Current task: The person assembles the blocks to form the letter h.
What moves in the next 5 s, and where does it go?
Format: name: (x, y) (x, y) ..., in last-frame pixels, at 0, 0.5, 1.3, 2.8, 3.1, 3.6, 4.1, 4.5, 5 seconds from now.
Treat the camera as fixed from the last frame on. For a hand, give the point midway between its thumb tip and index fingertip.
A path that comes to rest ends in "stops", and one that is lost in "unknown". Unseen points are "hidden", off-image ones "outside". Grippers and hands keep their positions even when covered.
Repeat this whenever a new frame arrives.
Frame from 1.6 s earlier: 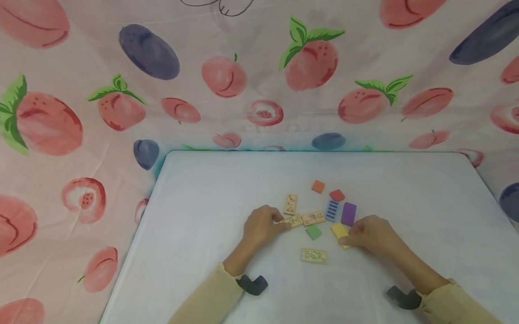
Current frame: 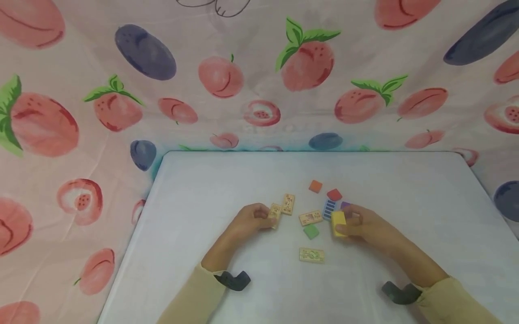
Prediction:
wooden picture tile: (274, 216) (268, 221) (265, 221) (251, 227) stops
yellow rectangular block: (339, 224) (329, 212) (298, 192) (253, 198) stops
left hand: (275, 218) (274, 216) (271, 216) (250, 221) (251, 219) (250, 219) (250, 219) (250, 217) (250, 223)
right hand: (337, 219) (328, 206) (297, 188) (255, 193) (256, 195) (258, 197) stops

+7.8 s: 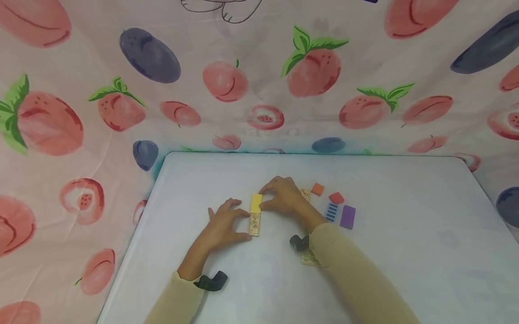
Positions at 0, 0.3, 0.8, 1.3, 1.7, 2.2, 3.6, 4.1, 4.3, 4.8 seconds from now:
right hand: (261, 199) (260, 199) (260, 201) (260, 202) (260, 202) (260, 202) (264, 193) (280, 186) (287, 187) (299, 189)

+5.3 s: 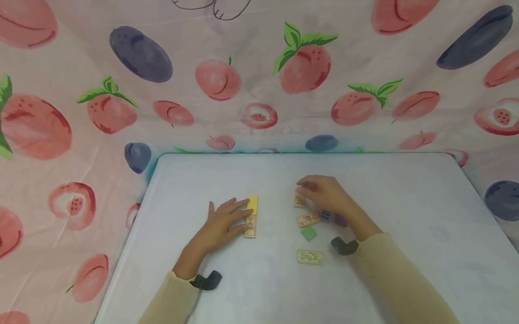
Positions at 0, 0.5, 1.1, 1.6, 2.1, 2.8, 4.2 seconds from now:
wooden tile with red picture: (299, 198) (299, 198) (300, 197) (299, 198) (299, 198) (300, 198) (266, 179)
right hand: (299, 187) (301, 189) (303, 190) (302, 193) (302, 197) (303, 195) (269, 174)

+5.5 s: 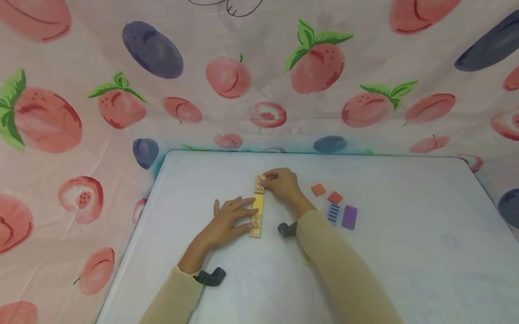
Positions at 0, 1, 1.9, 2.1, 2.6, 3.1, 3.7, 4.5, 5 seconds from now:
wooden tile with green picture: (307, 260) (307, 260) (307, 260) (307, 260) (307, 260) (307, 260) (315, 259) (313, 259) (304, 244)
right hand: (264, 179) (263, 181) (264, 176) (270, 172) (284, 187) (304, 231) (314, 258) (313, 262) (306, 246)

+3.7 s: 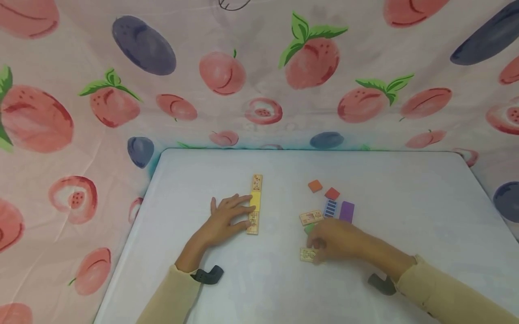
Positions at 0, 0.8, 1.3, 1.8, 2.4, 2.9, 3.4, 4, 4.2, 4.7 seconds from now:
wooden tile with green picture: (311, 256) (309, 256) (300, 241) (295, 228) (289, 207) (283, 190) (276, 182) (272, 170) (269, 167) (265, 162)
right hand: (311, 255) (311, 258) (303, 243) (297, 229) (288, 204) (280, 186) (276, 177) (275, 166) (273, 164) (270, 159)

